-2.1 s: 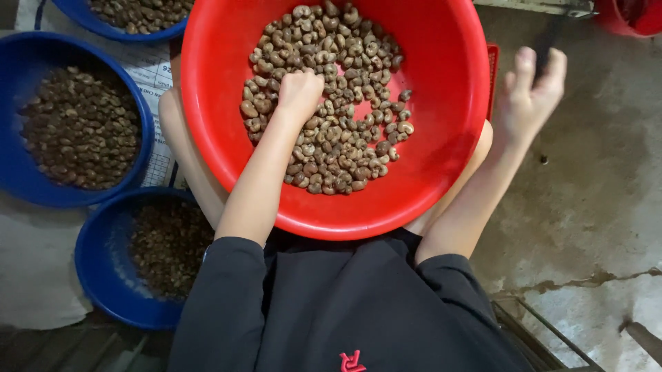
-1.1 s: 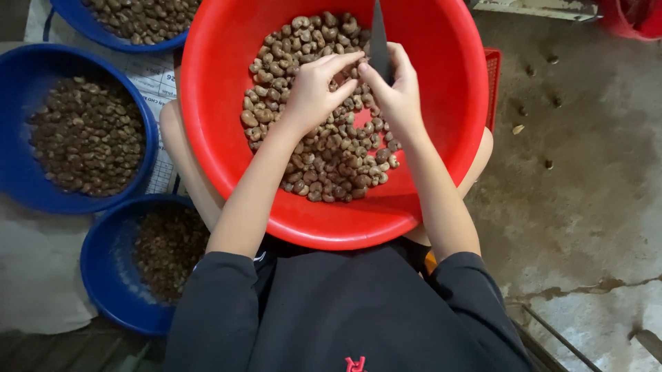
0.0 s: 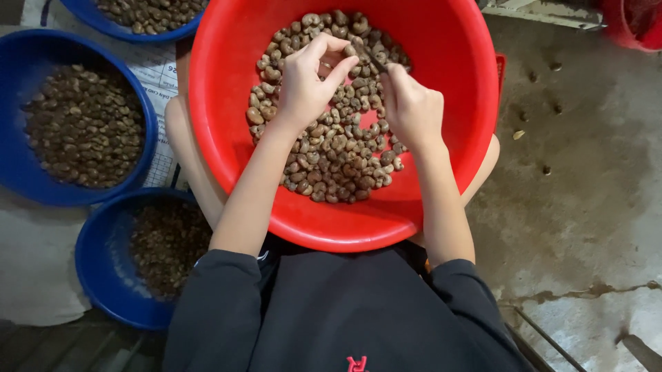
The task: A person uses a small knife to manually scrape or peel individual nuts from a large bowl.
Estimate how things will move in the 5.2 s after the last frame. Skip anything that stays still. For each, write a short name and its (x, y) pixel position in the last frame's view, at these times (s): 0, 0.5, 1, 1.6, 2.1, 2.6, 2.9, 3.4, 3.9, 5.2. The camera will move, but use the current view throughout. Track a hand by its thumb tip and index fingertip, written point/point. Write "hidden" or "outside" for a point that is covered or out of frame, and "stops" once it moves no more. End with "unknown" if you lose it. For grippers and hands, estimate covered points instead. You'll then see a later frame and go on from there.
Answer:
small knife: (376, 62) (373, 64) (399, 51) (397, 59) (393, 55) (392, 54) (404, 48) (403, 55) (396, 56) (421, 61)
brown nut: (350, 51) (354, 56) (368, 74) (366, 53) (363, 51) (371, 61) (376, 72) (371, 63) (373, 54) (395, 80)
left hand: (353, 62)/(349, 52) (356, 66)/(353, 55) (364, 80)/(365, 72) (362, 66)/(364, 56) (362, 65)/(360, 58) (365, 75)/(363, 61) (372, 86)/(374, 67) (370, 71)/(375, 67) (370, 66)/(370, 48) (389, 89)/(391, 82)
right hand: (388, 75)/(390, 67) (386, 79)/(391, 71) (391, 69)/(387, 58) (397, 73)/(394, 61) (400, 70)/(401, 66) (393, 72)/(392, 79) (388, 75)/(386, 63) (388, 72)/(388, 65) (398, 72)/(391, 61) (396, 84)/(404, 63)

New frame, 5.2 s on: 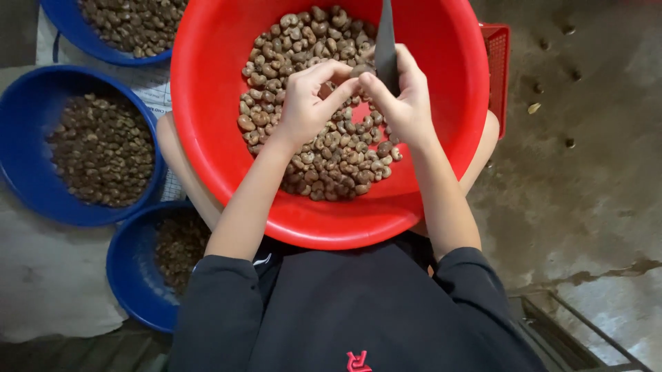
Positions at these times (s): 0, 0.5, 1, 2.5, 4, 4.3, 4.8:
small knife: (386, 52) (561, 68) outside (367, 52) (354, 57) (361, 53) (376, 57)
brown nut: hidden hidden (361, 59) (345, 76) (334, 64) (337, 63) (353, 79)
left hand: (357, 83)/(359, 76) (342, 69)/(346, 65) (362, 68)/(364, 55) (353, 95)/(353, 61) (334, 71)/(330, 63) (338, 73)/(330, 64) (345, 90)/(342, 86)
right hand: (364, 78)/(370, 55) (539, 64)/(561, 64) (466, 17)/(472, 6) (360, 76)/(358, 60) (364, 77)/(362, 71) (368, 72)/(364, 71) (361, 84)/(359, 64)

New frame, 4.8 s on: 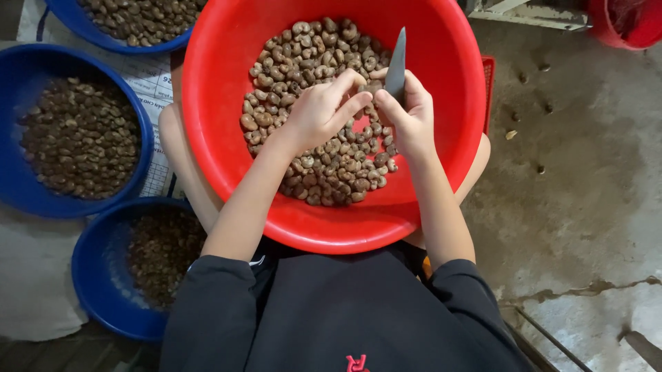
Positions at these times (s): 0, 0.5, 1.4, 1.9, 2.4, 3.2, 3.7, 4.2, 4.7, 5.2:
small knife: (396, 70) (378, 76) (530, 89) (530, 96) (392, 45) (380, 69) (379, 66) (399, 56) (394, 69) (386, 65)
brown nut: (372, 89) (359, 71) (493, 92) hidden hidden hidden hidden hidden hidden hidden
brown nut: hidden hidden hidden hidden (369, 68) (347, 55) (354, 55) (377, 75) (374, 76) (358, 57)
left hand: (366, 98)/(362, 95) (359, 84)/(362, 71) (337, 81)/(338, 84) (324, 96)/(324, 96) (367, 79)/(371, 61) (348, 67)/(347, 44) (349, 68)/(348, 47) (365, 91)/(372, 67) (366, 86)/(375, 64) (357, 74)/(358, 55)
right hand: (379, 94)/(378, 75) (384, 89)/(381, 81) (504, 83)/(504, 84) (509, 97)/(521, 91) (377, 69)/(381, 50) (387, 78)/(388, 71) (388, 81)/(393, 75) (387, 79)/(390, 61) (382, 86)/(380, 67) (391, 79)/(391, 71)

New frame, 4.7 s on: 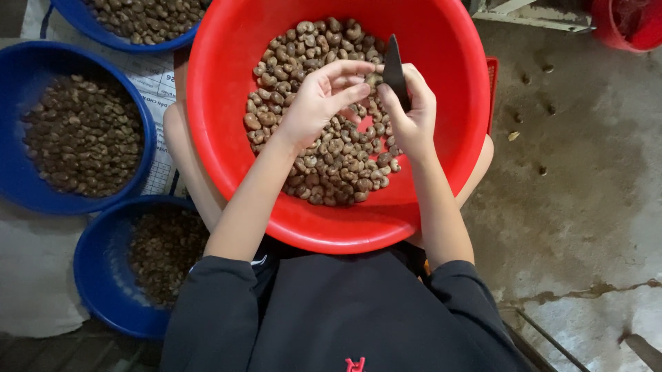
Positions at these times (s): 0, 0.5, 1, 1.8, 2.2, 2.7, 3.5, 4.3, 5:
small knife: (394, 72) (387, 69) (386, 68) (401, 62) (383, 68) (384, 69) (469, 74) (467, 55) (387, 54)
brown nut: (374, 80) (358, 60) (362, 68) (373, 79) (364, 75) (362, 73) hidden hidden hidden
left hand: (366, 90)/(375, 67) (357, 77)/(358, 58) (361, 84)/(362, 64) (378, 96)/(385, 74) (364, 89)/(362, 72) (362, 86)/(356, 73) (338, 94)/(328, 91) (311, 102)/(296, 98) (353, 78)/(365, 62)
right hand: (382, 90)/(380, 71) (391, 82)/(391, 75) (393, 85)/(392, 80) (384, 90)/(386, 74) (388, 84)/(386, 78) (389, 89)/(389, 81) (445, 76)/(447, 71) (443, 47)/(456, 31) (378, 75)/(379, 58)

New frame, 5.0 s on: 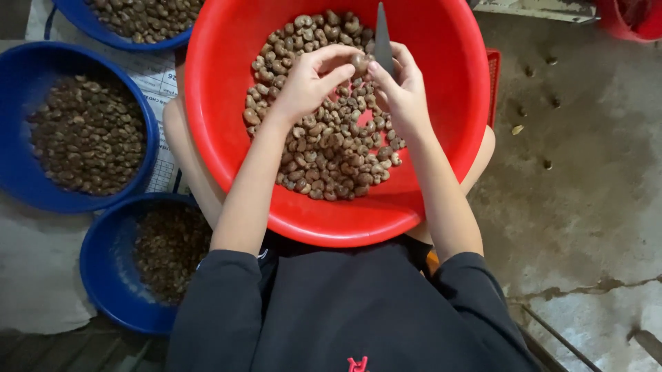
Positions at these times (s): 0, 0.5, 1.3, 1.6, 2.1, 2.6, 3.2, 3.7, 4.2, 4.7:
small knife: (383, 45) (362, 64) (369, 62) (370, 63) (389, 49) (389, 52) (375, 62) (380, 59) stops
brown nut: (360, 63) (344, 54) (342, 49) (343, 53) (355, 72) (352, 56) (353, 69) (358, 65) (358, 70) (360, 74)
left hand: (350, 71)/(362, 54) (345, 66)/(342, 46) (347, 62)/(341, 47) (346, 65)/(341, 48) (355, 84)/(358, 69) (351, 68)/(345, 54) (349, 75)/(343, 61) (354, 75)/(355, 67) (354, 79)/(354, 74) (356, 82)/(351, 68)
right hand: (374, 67)/(375, 49) (377, 78)/(374, 68) (381, 74)/(381, 70) (383, 78)/(385, 73) (379, 74)/(381, 57) (395, 71)/(389, 61) (385, 75)/(384, 69) stops

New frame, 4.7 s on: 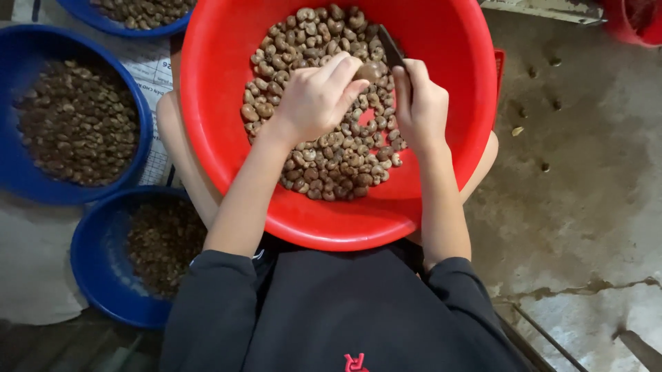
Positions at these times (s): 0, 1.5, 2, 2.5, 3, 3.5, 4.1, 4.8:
small knife: (392, 53) (459, 46) (387, 79) (384, 82) (383, 81) (395, 78) (409, 73) (431, 77)
brown nut: hidden (402, 86) (368, 62) (366, 63) (363, 64) (370, 60) (376, 73) (410, 88)
left hand: (364, 80)/(359, 65) (394, 98)/(399, 78) (366, 74)/(370, 49) (367, 72)/(368, 49) (364, 73)/(366, 55) (369, 74)/(367, 58) (373, 81)/(380, 69) (397, 101)/(406, 77)
right hand: (399, 72)/(398, 66) (460, 74)/(456, 69) (398, 95)/(400, 85) (397, 98)/(400, 86) (395, 99)/(400, 87) (403, 94)/(409, 84) (410, 94)/(410, 81) (409, 94)/(414, 87)

